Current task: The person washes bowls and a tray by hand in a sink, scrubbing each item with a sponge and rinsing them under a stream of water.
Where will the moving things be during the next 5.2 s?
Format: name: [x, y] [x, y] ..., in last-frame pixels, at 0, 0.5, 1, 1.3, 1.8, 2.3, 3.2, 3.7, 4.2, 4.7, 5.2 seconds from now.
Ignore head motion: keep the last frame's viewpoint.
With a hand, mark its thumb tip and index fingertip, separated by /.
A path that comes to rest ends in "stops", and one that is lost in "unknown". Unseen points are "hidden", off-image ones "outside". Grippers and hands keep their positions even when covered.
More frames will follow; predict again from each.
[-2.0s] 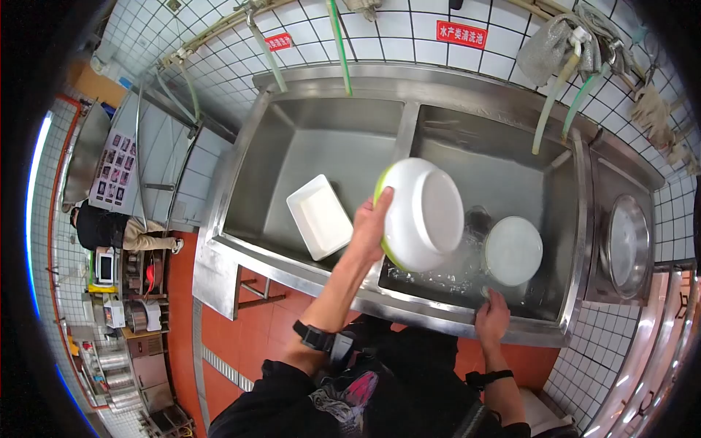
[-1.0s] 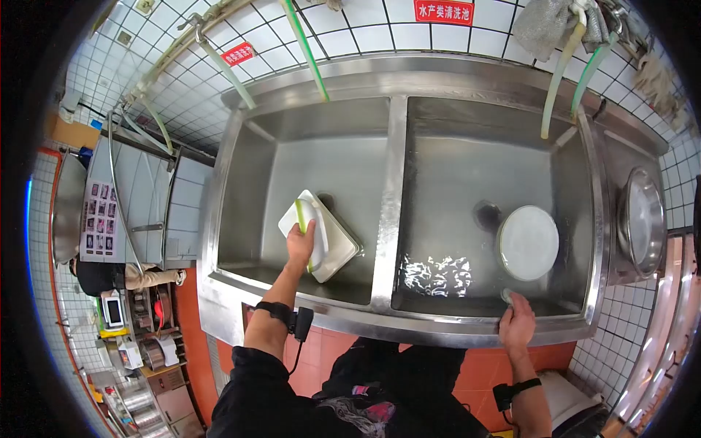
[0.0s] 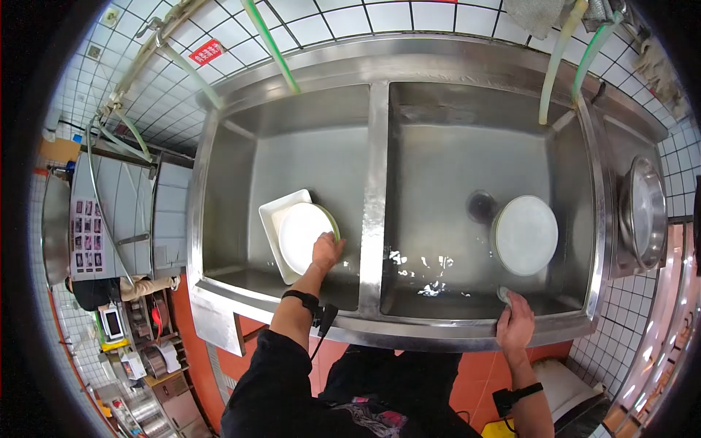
white bowl with green rim: [308, 238] [314, 239] [322, 238] stops
white bowl with green rim: [526, 235] [526, 235] [526, 235] [526, 235] [526, 235] [521, 235] [501, 260] [461, 262] [450, 261] [447, 267] [445, 269]
green sponge: [504, 295] [505, 294] [507, 294] [510, 294] [505, 297] [547, 293] [543, 292] [542, 295] [470, 249] [456, 266] hidden
left hand: [344, 239]/[334, 243] [352, 255]/[342, 244] [346, 253]/[346, 245] [357, 207]/[356, 196] [505, 234]/[491, 221] [492, 236]/[485, 230] [478, 274]/[472, 269] [442, 279]/[431, 273] [437, 277]/[417, 268] [440, 275]/[418, 268] [441, 270]/[420, 281]
right hand: [508, 311]/[510, 294] [508, 309]/[511, 293] [510, 309]/[513, 294] [509, 310]/[514, 294] [506, 314]/[511, 296] [550, 306]/[554, 292] [549, 304]/[549, 293] [547, 302]/[548, 289] [475, 251]/[475, 244] [467, 286]/[460, 272] [459, 298]/[452, 297]

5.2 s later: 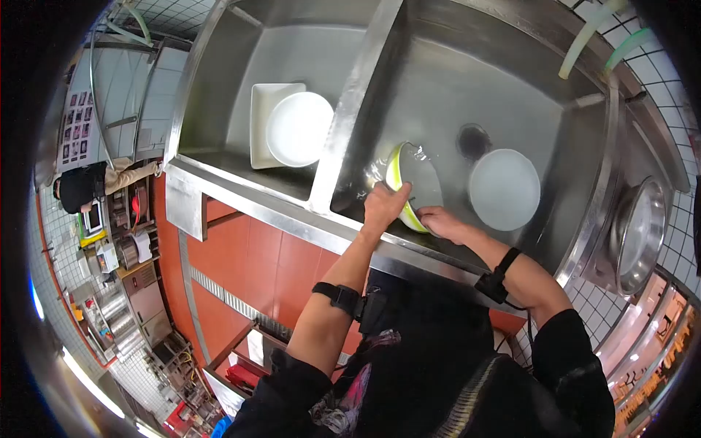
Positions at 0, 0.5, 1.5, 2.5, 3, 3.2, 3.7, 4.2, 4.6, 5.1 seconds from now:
white bowl with green rim: [414, 186] [408, 179] [425, 185] [431, 185] [423, 181] [421, 180] [421, 184] [428, 178] [411, 174] [422, 177]
green sponge: hidden hidden [432, 215] [441, 165] [421, 167] [420, 158] [430, 221] [453, 182] [419, 154] [442, 157]
left hand: [408, 185]/[384, 191] [407, 190]/[385, 183] [407, 190]/[397, 189] [411, 195]/[398, 170] [414, 197]/[395, 162] [416, 199]/[395, 161] [422, 202]/[397, 168] [419, 198]/[403, 161] [408, 183]/[408, 161] [391, 185]/[405, 158]
right hand: [421, 222]/[415, 220] [394, 172]/[383, 156] [435, 228]/[435, 222] [441, 191]/[439, 168] [420, 144]/[415, 147] [414, 156]/[412, 155] [427, 198]/[419, 202] [462, 170]/[453, 175] [430, 158]/[431, 155] [445, 184]/[444, 160]

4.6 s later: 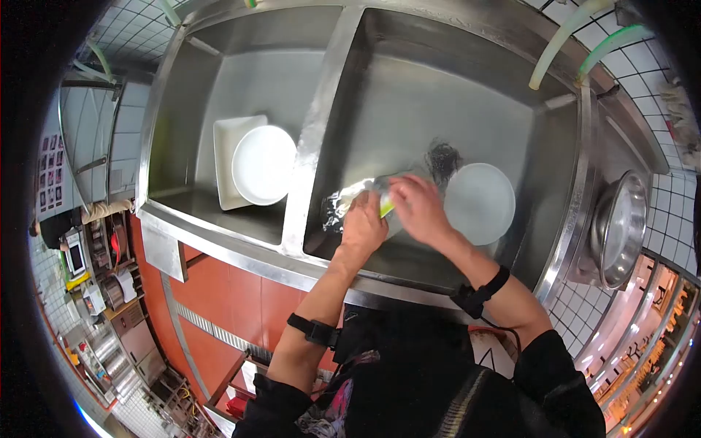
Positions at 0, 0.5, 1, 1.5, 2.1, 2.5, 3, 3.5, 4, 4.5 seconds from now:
green sponge: [386, 186] [410, 182] hidden hidden [388, 185] [376, 166] [387, 169] [399, 209] [376, 175] [376, 181]
left hand: [377, 215]/[376, 193] [360, 221]/[372, 192] [356, 207]/[344, 199] [386, 190]/[382, 190] [382, 208]/[383, 208] [393, 213]/[394, 212] [374, 201]/[368, 198] [360, 187]/[358, 197] [357, 186]/[352, 201] [358, 186]/[360, 199]
right hand: [397, 190]/[398, 185] [415, 209]/[412, 184] [426, 212]/[424, 197] [419, 225]/[421, 202] [402, 203]/[399, 191] [367, 178]/[366, 167] [382, 172]/[379, 185] [406, 224]/[408, 219] [377, 187]/[372, 180] [379, 191]/[378, 181]

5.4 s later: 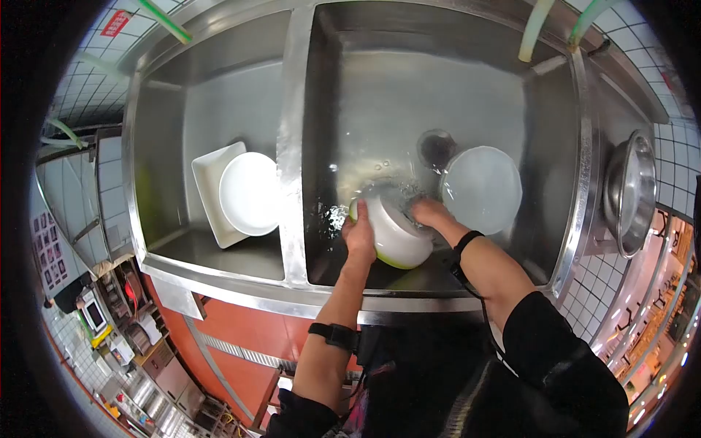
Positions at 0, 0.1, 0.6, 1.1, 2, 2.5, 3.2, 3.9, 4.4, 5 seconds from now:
white bowl with green rim: [393, 228] [392, 226] [379, 219] [385, 207] [392, 210] [396, 208] [375, 203] [391, 192] [386, 192] [409, 205]
green sponge: [411, 205] [424, 209] [404, 223] [420, 195] [397, 186] [399, 185] [418, 203] [423, 226] [474, 275] [462, 279]
left hand: [361, 199]/[363, 208] [358, 199]/[359, 210] [346, 212]/[362, 206] [343, 220]/[361, 213] [377, 217]/[358, 202] [372, 218]/[374, 198] [344, 224]/[336, 223] [387, 231]/[380, 220] [374, 221]/[357, 211] [393, 200]/[410, 171]
right hand: [410, 207]/[413, 209] [418, 218]/[420, 221] [406, 234]/[410, 216] [427, 220]/[425, 187] [409, 192]/[406, 180] [411, 194]/[405, 181] [406, 214]/[408, 209] [408, 230]/[407, 235] [474, 285]/[482, 279] [468, 290]/[473, 277]

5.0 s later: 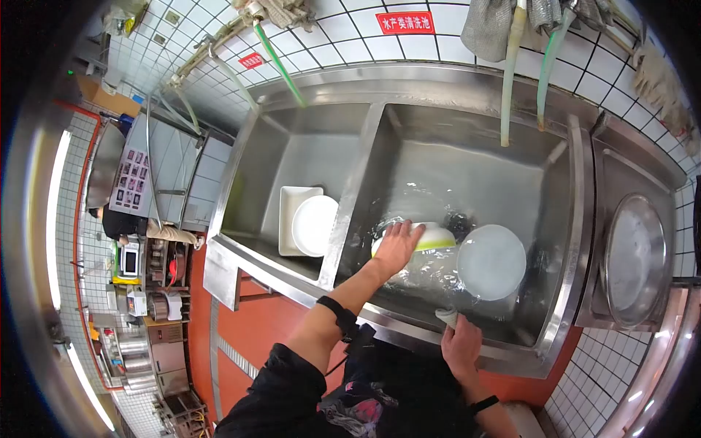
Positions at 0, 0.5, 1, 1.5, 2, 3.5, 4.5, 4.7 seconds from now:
white bowl with green rim: [419, 252] [398, 211] [288, 167] [316, 163] [344, 177] [338, 170] stops
green sponge: [447, 316] [451, 317] [441, 313] [445, 312] [446, 315] [439, 310] [478, 316] [478, 315]
left hand: [406, 241]/[421, 223] [361, 211]/[372, 179] [260, 175]/[260, 169] [299, 158]/[291, 156] [321, 173]/[319, 174] [442, 254]/[442, 244] [452, 263]/[447, 259] [454, 272]/[450, 266]
right hand: [450, 327]/[456, 317] [453, 325]/[459, 319] [440, 323]/[450, 313] [442, 325]/[449, 315] [442, 329]/[449, 318] [443, 324]/[453, 316] [481, 329]/[488, 324] [481, 329]/[488, 325]

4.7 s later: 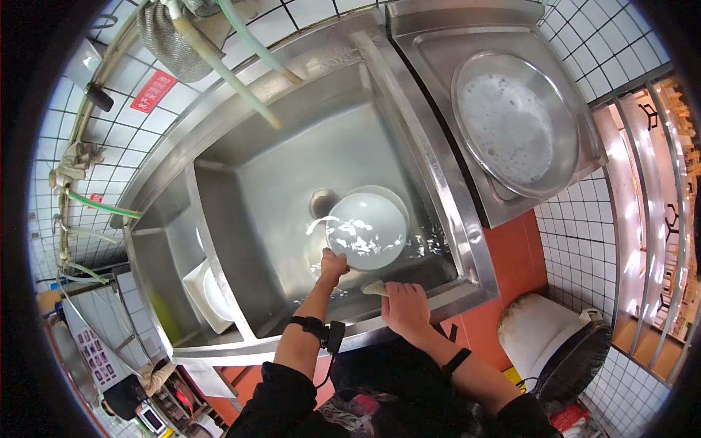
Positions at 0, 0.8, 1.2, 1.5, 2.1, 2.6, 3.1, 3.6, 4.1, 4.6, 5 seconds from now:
white bowl with green rim: [366, 230] [316, 279] [286, 288] [287, 289] [290, 285] [288, 283] [285, 275] [292, 268] stops
green sponge: [375, 288] [372, 289] [377, 287] [378, 271] [319, 293] hidden hidden hidden [320, 300] hidden hidden
left hand: [344, 254]/[339, 251] [306, 299]/[291, 291] [286, 301]/[268, 297] [291, 296]/[271, 293] [298, 292]/[276, 288] [295, 287]/[286, 274] [301, 290]/[273, 276] [300, 280]/[277, 270] [295, 280]/[277, 272] [298, 285]/[278, 271] [300, 288]/[277, 274]
right hand: [388, 298]/[391, 290] [385, 297]/[390, 290] [385, 296]/[390, 285] [378, 275]/[383, 264] [319, 293]/[324, 288] [283, 286]/[279, 288] [303, 274]/[302, 261] [316, 300]/[320, 299] [307, 296]/[306, 299] [329, 291]/[332, 286] [306, 261]/[306, 243]

